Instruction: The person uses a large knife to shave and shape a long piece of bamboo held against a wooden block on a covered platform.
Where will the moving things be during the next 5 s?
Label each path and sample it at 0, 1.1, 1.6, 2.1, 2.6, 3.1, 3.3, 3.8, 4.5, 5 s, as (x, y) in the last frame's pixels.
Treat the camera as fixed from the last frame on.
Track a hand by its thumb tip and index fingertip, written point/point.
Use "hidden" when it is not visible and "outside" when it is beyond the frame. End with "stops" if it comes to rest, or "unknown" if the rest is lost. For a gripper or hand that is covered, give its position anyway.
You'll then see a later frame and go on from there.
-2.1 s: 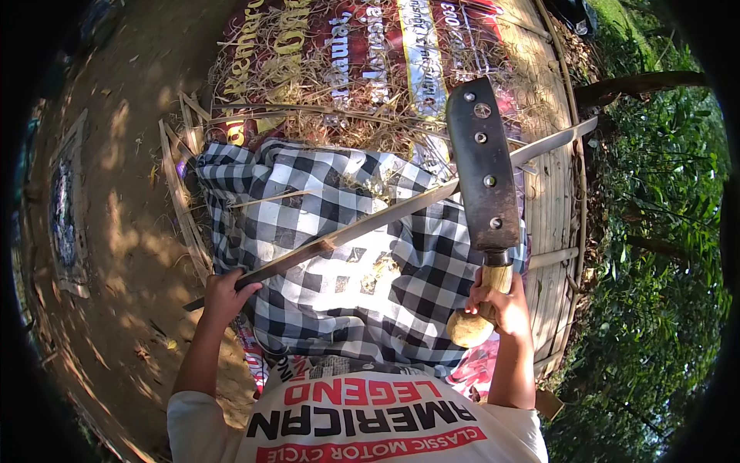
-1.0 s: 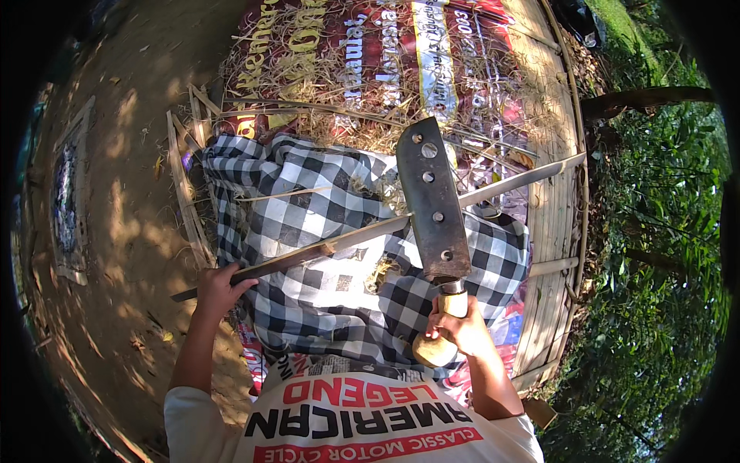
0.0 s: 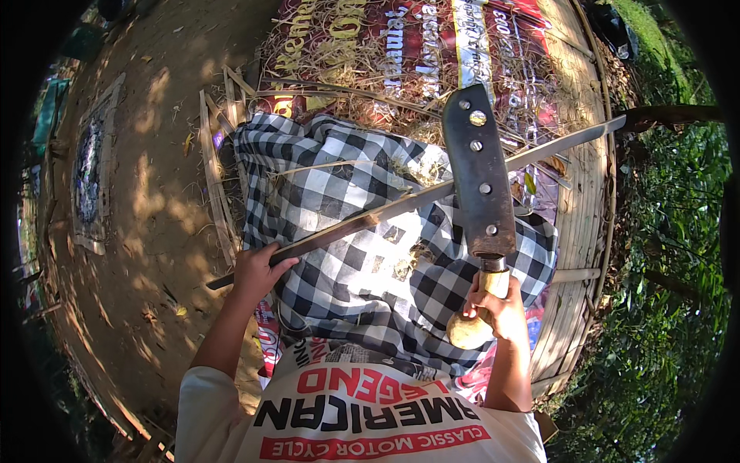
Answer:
large knife with wooden handle: (487, 208) (393, 250) (468, 218) (467, 207) (351, 202) (511, 137) (484, 141) (434, 136) (358, 174) (327, 217)
long flat bamboo strip: (405, 205) (408, 205) (394, 202) (398, 184) (391, 166) (398, 163) (394, 159) (383, 160) (388, 175) (384, 163)
left hand: (297, 261)/(280, 250) (303, 260)/(283, 252) (301, 260)/(288, 254) (326, 238)/(319, 228) (331, 230)/(324, 217) (332, 231)/(321, 228) (331, 231)/(323, 224) (314, 225)/(302, 218) (326, 251)/(293, 239) (331, 238)/(318, 226)
right hand: (473, 298)/(474, 289) (425, 332)/(426, 326) (452, 306)/(454, 298) (452, 294)/(456, 285) (422, 241)/(428, 233) (524, 196)/(534, 186) (510, 206)/(520, 195) (446, 225)/(454, 213) (395, 256)/(405, 233) (395, 250)/(400, 235)

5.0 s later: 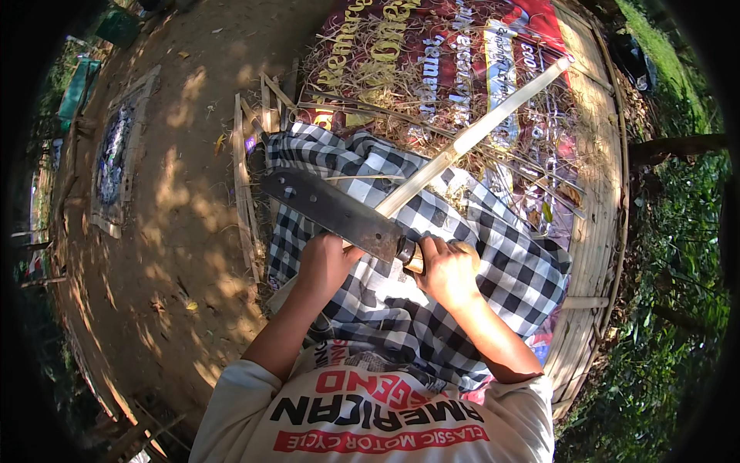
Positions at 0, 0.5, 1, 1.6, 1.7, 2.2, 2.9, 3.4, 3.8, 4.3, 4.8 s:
large knife with wooden handle: (361, 228) (382, 226) (449, 200) (447, 181) (441, 182) (446, 187) (419, 199) (408, 209) (520, 150) (420, 174) (414, 190)
long flat bamboo strip: (419, 183) (419, 183) (405, 198) (415, 188) (412, 187) (415, 187) (430, 170) (432, 171) (435, 174) (410, 196) (398, 208)
left hand: (363, 248)/(352, 235) (372, 246)/(356, 234) (374, 242)/(349, 236) (371, 238)/(347, 236) (371, 237)/(348, 235) (371, 236)/(347, 237) (364, 238)/(341, 239) (367, 235)/(343, 236) (371, 235)/(344, 237) (336, 258)/(319, 255) (310, 279)/(298, 287)
right hand: (421, 264)/(427, 250) (446, 248)/(449, 235) (501, 234)/(506, 224) (496, 215)/(500, 211) (484, 226)/(491, 217) (486, 226)/(491, 222) (481, 220)/(484, 216) (478, 225)/(479, 219) (529, 216)/(542, 207) (450, 240)/(458, 215) (443, 267)/(453, 231)

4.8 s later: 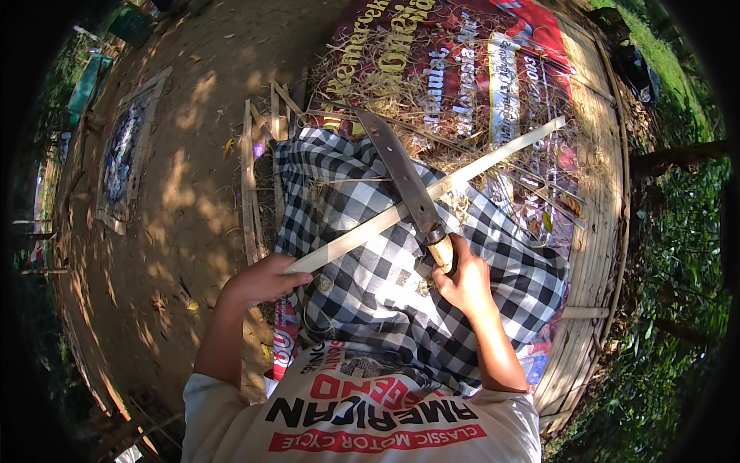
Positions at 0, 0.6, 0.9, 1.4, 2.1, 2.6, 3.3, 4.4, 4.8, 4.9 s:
large knife with wooden handle: (415, 197) (389, 193) (371, 214) (402, 220) (376, 214) (448, 192) (461, 165) (532, 142) (419, 181) (383, 201)
long flat bamboo strip: (399, 213) (432, 173) (431, 175) (436, 175) (433, 174) (449, 165) (439, 174) (446, 172) (438, 161) (434, 163)
left hand: (312, 279)/(300, 287) (350, 243)/(343, 248) (349, 246)/(335, 255) (351, 246)/(333, 259) (351, 246)/(336, 257) (353, 246)/(337, 258) (353, 244)/(337, 257) (353, 244)/(336, 256) (352, 238)/(334, 259) (351, 238)/(335, 259)
right hand: (442, 271)/(453, 236) (437, 262)/(442, 231) (432, 262)/(435, 236) (465, 254)/(469, 231) (444, 254)/(446, 230) (498, 232)/(502, 217) (505, 220)/(510, 207) (545, 204)/(550, 195) (462, 241)/(470, 225) (435, 251)/(442, 235)

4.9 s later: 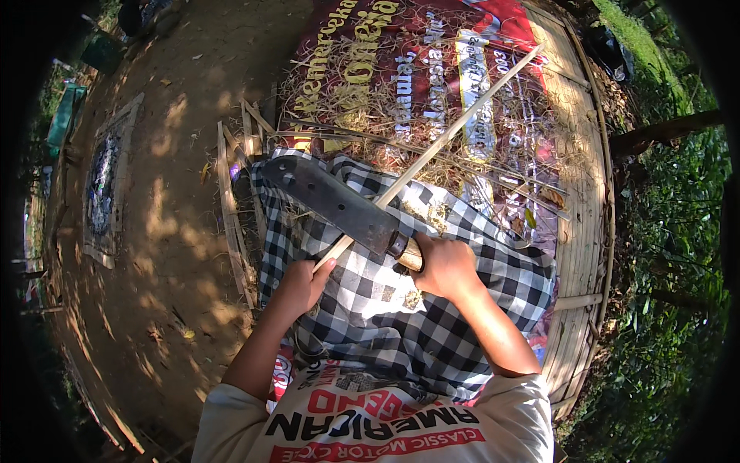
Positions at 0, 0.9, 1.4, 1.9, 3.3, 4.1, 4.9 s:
large knife with wooden handle: (360, 220) (379, 214) (443, 171) (388, 201) (377, 220) (362, 220) (371, 214)
right hand: (417, 265)/(423, 248) (444, 245)/(448, 226) (488, 221)/(494, 207) (462, 229)/(463, 213) (435, 253)/(441, 233) (425, 254)/(428, 236) (424, 261)/(431, 245)

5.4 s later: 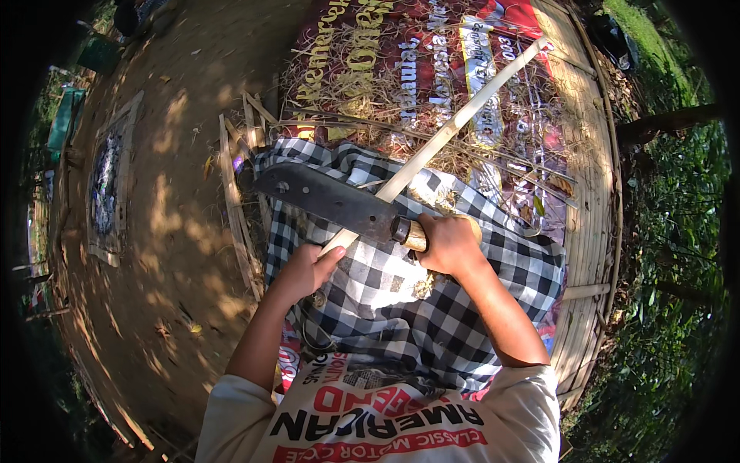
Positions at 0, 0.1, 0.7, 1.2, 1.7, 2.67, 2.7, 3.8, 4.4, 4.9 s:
large knife with wooden handle: (358, 212) (362, 214) (392, 199) (435, 167) (433, 153) (562, 159) (561, 162) (347, 228) (354, 229) (359, 231)
long flat bamboo strip: (410, 170) (409, 173) (412, 174) (410, 177) (413, 169) (431, 163) (431, 161) (415, 166) (411, 170) (412, 174)
left hand: (342, 249)/(327, 277) (342, 250)/(326, 277) (344, 251)/(326, 277) (344, 251)/(326, 275) (344, 251)/(325, 276) (345, 248)/(327, 274) (345, 248)/(327, 274) (336, 244)/(316, 266) stops
right hand: (423, 248)/(426, 230) (426, 248)/(429, 228) (449, 229)/(453, 215) (481, 215)/(488, 204) (483, 205)/(486, 194) (555, 203)/(559, 200) (554, 207)/(558, 204) (414, 259)/(412, 240) (420, 256)/(418, 235) (422, 256)/(424, 239)

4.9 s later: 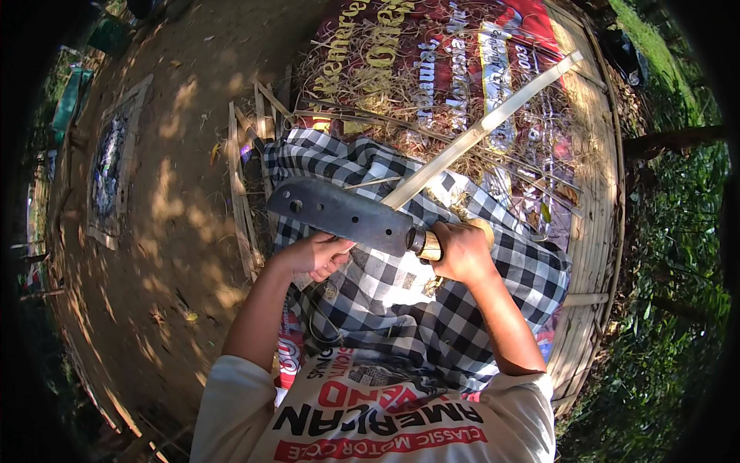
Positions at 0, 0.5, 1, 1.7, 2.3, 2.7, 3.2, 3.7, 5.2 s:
large knife with wooden handle: (372, 226) (381, 230) (538, 157) (372, 218) (486, 174) (418, 192) (500, 214) (522, 252) (614, 232)
long flat bamboo strip: (430, 172) (430, 178) (439, 167) (429, 165) (435, 174) (433, 166) (428, 136) (369, 179) (412, 254)
left hand: (354, 238)/(333, 261) (356, 240)/(334, 262) (350, 240)/(327, 263) (353, 242)/(331, 264) (358, 241)/(335, 263) (353, 242)/(331, 264) (408, 222)/(401, 252) (427, 247)/(446, 242) (307, 296)/(302, 292)
right hand: (433, 254)/(437, 237) (440, 256)/(445, 237) (538, 219)/(546, 212) (433, 251)/(437, 232) (521, 223)/(527, 210) (463, 246)/(474, 233) (469, 296)/(480, 294) (456, 320)/(469, 317) (564, 266)/(573, 259)

